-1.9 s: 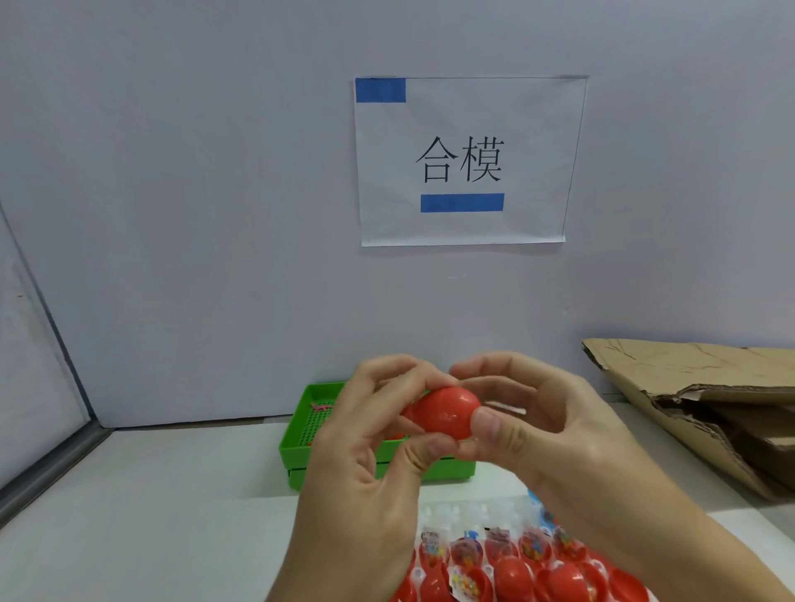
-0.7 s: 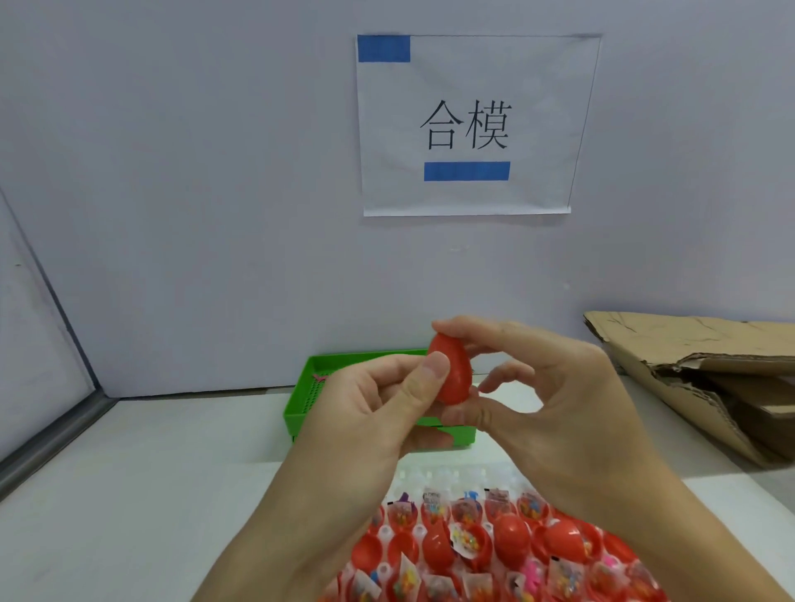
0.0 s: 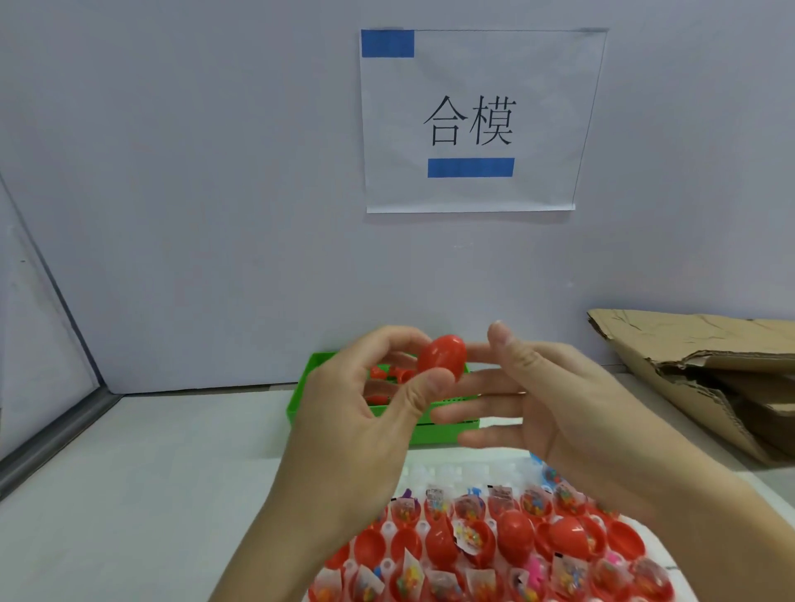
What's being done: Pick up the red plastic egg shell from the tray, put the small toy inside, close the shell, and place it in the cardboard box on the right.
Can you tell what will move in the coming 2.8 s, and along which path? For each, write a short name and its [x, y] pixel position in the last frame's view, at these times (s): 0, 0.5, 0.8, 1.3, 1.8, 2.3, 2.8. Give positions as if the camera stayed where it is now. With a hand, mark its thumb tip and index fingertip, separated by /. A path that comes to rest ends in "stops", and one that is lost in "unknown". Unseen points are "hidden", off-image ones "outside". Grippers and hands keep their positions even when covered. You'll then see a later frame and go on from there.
red plastic egg: [441, 359] [470, 380] [465, 385] [467, 385] [463, 378] [460, 379] [469, 374]
left hand: [461, 353]/[446, 347] [491, 399]/[485, 363] [475, 402]/[479, 362] [452, 402]/[476, 364] [488, 412]/[484, 336] [440, 391]/[476, 317] [493, 405]/[488, 347]
right hand: [478, 324]/[437, 367] [494, 350]/[436, 393] [470, 351]/[428, 394] [471, 357]/[427, 398] [468, 354]/[426, 381] [454, 350]/[417, 361] [484, 346]/[425, 380]

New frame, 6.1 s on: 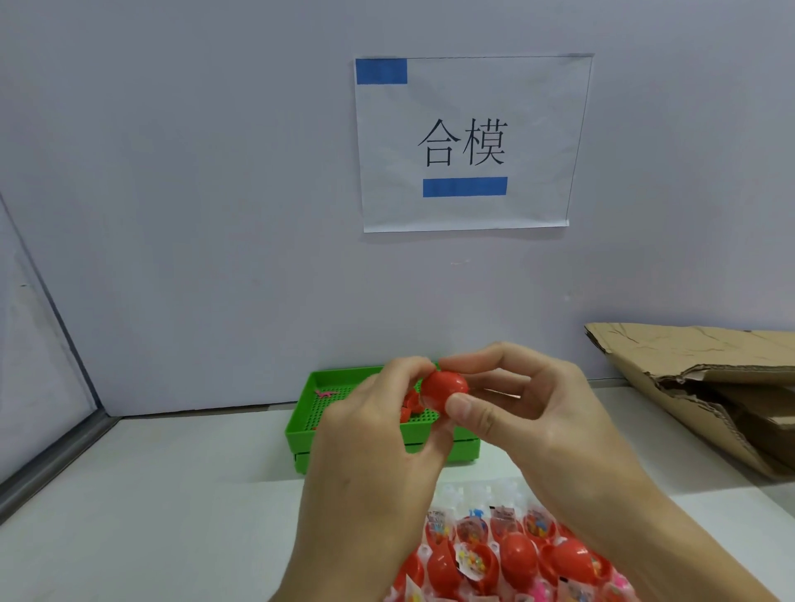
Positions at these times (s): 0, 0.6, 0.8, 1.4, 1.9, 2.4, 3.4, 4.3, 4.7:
red plastic egg: hidden [457, 394] [461, 386] [452, 412] [451, 412] [469, 402] [426, 380] [420, 370] [422, 364]

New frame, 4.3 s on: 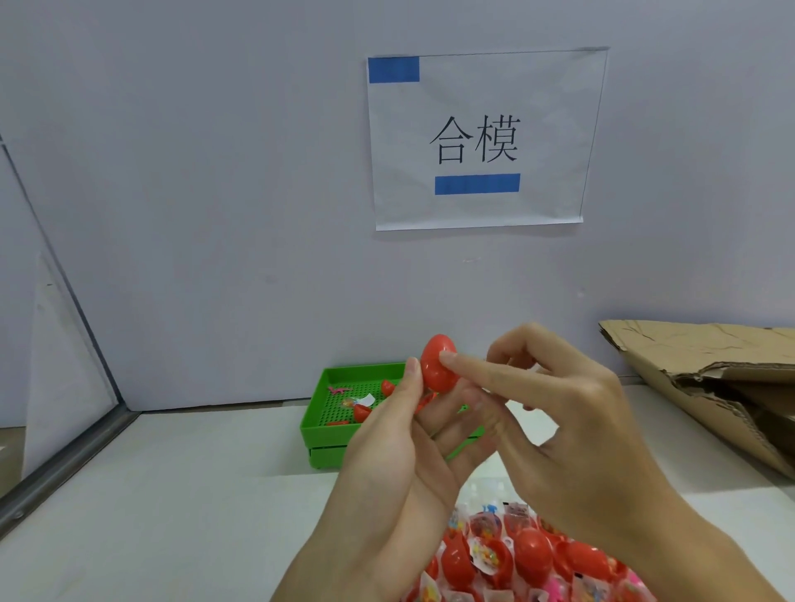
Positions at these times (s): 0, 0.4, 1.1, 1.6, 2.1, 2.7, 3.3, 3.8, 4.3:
red plastic egg: [440, 364] [441, 358] [455, 382] [472, 381] [448, 393] [591, 335] [729, 343] [729, 343] hidden
left hand: [415, 358]/[478, 376] [454, 376]/[443, 358] [482, 397]/[459, 374] [510, 394]/[476, 333] [482, 411]/[458, 356] [492, 416]/[444, 337] [444, 421]/[451, 427] [463, 458]/[463, 485] [456, 467]/[463, 481]
right hand: [471, 388]/[442, 350] [478, 375]/[453, 373] [480, 373]/[458, 345] [495, 379]/[452, 352] [454, 389]/[456, 375] [584, 337]/[583, 334] [551, 393]/[528, 400] [555, 421]/[538, 439] [540, 443]/[527, 449]

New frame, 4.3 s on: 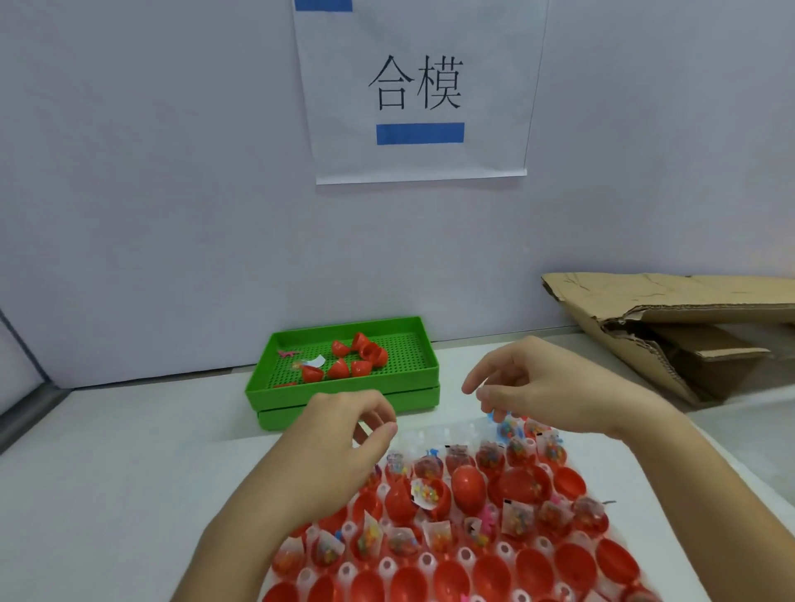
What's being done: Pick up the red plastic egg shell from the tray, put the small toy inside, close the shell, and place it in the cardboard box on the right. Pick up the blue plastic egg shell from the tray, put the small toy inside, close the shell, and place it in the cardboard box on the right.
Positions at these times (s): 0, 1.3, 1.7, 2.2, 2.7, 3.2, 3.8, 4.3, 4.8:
blue plastic egg shell with toy packet: [506, 426] [504, 387] [469, 371] [426, 370] [414, 367] [410, 366] [416, 368] [406, 378] [408, 367]
small red toy figure: hidden [500, 436] [500, 436] [500, 436] [498, 426] [497, 417] [431, 331] [382, 363] [389, 371]
left hand: [397, 416]/[403, 429] [428, 419]/[433, 424] [492, 408]/[455, 347] [448, 381]/[439, 369] [439, 374]/[427, 362] [435, 374]/[424, 363] [441, 376]/[430, 363] [441, 371]/[426, 359] [441, 369]/[434, 360]
right hand: [477, 389]/[465, 395] [508, 360]/[494, 365] [465, 337]/[460, 355] [485, 370]/[482, 379] [486, 436]/[518, 430] [486, 402]/[504, 417] [447, 307]/[438, 305] [410, 346]/[412, 354] [421, 363]/[419, 372]

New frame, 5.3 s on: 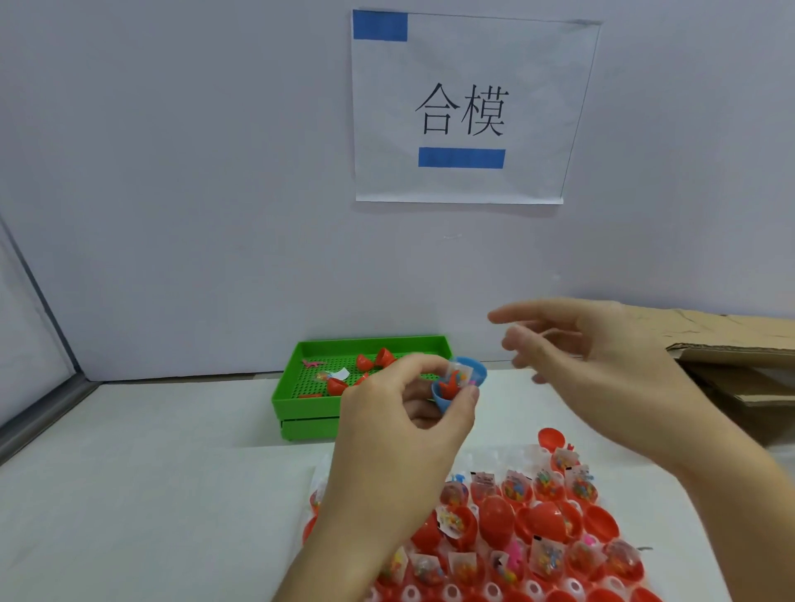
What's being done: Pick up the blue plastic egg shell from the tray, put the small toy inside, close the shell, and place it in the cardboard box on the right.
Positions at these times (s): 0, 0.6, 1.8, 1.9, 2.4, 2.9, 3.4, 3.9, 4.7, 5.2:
blue plastic egg shell with toy packet: [458, 382] [464, 373] [452, 363] [449, 367] [456, 386] [468, 377] [471, 384] [469, 382] [476, 368] [467, 357]
small red toy figure: [448, 387] [448, 388] [432, 369] [433, 373] [459, 383] [590, 337] [561, 395] [557, 423] [550, 475] [550, 475]
left hand: [480, 386]/[479, 378] [478, 387]/[470, 364] [461, 375]/[442, 347] [470, 379]/[443, 349] [483, 398]/[460, 363] [474, 390]/[453, 361] [476, 399]/[455, 371] [477, 395]/[454, 370] [483, 388]/[463, 357] [473, 378]/[458, 345]
right hand: [507, 327]/[486, 321] [490, 366]/[471, 350] [484, 336]/[462, 317] [472, 349]/[456, 334] [462, 363]/[462, 370] [596, 313]/[599, 330] [560, 366]/[569, 379] [544, 463]/[545, 466] [505, 340]/[466, 361] [502, 349]/[470, 328]

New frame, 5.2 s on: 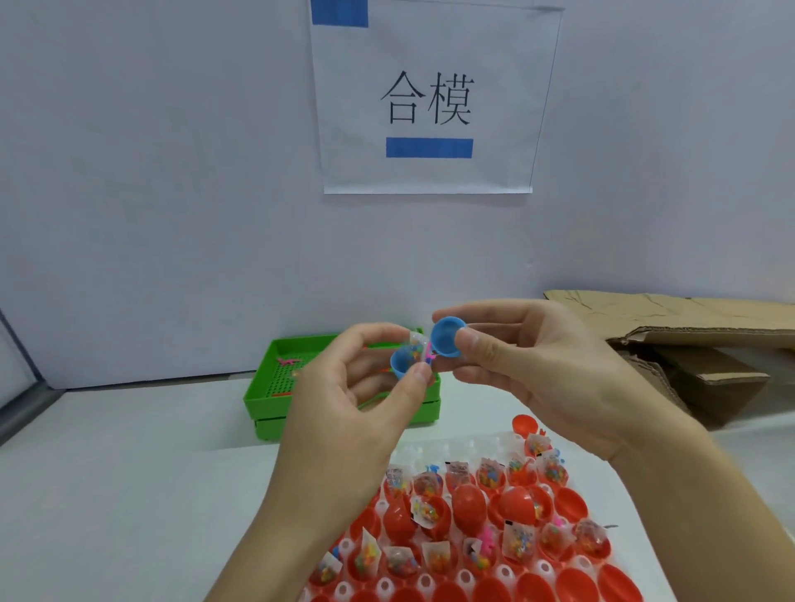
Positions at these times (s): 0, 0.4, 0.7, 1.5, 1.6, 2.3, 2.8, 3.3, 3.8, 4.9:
blue plastic egg shell with toy packet: [430, 348] [424, 350] [424, 344] [426, 328] [426, 331] [435, 316] [431, 321] [429, 330] [420, 331] [420, 347]
left hand: [434, 369]/[421, 336] [436, 361]/[422, 328] [424, 352]/[423, 345] [454, 352]/[433, 317] [439, 361]/[432, 321] [418, 333]/[431, 288] [450, 386]/[423, 309] [449, 369]/[429, 309] [436, 368]/[430, 301] [436, 380]/[440, 308]
right hand: [464, 338]/[435, 319] [442, 350]/[426, 313] [450, 347]/[425, 309] [454, 361]/[431, 307] [454, 361]/[426, 307] [436, 352]/[420, 296] [459, 355]/[431, 291] [452, 371]/[434, 304] [442, 355]/[417, 309] [436, 379]/[411, 327]

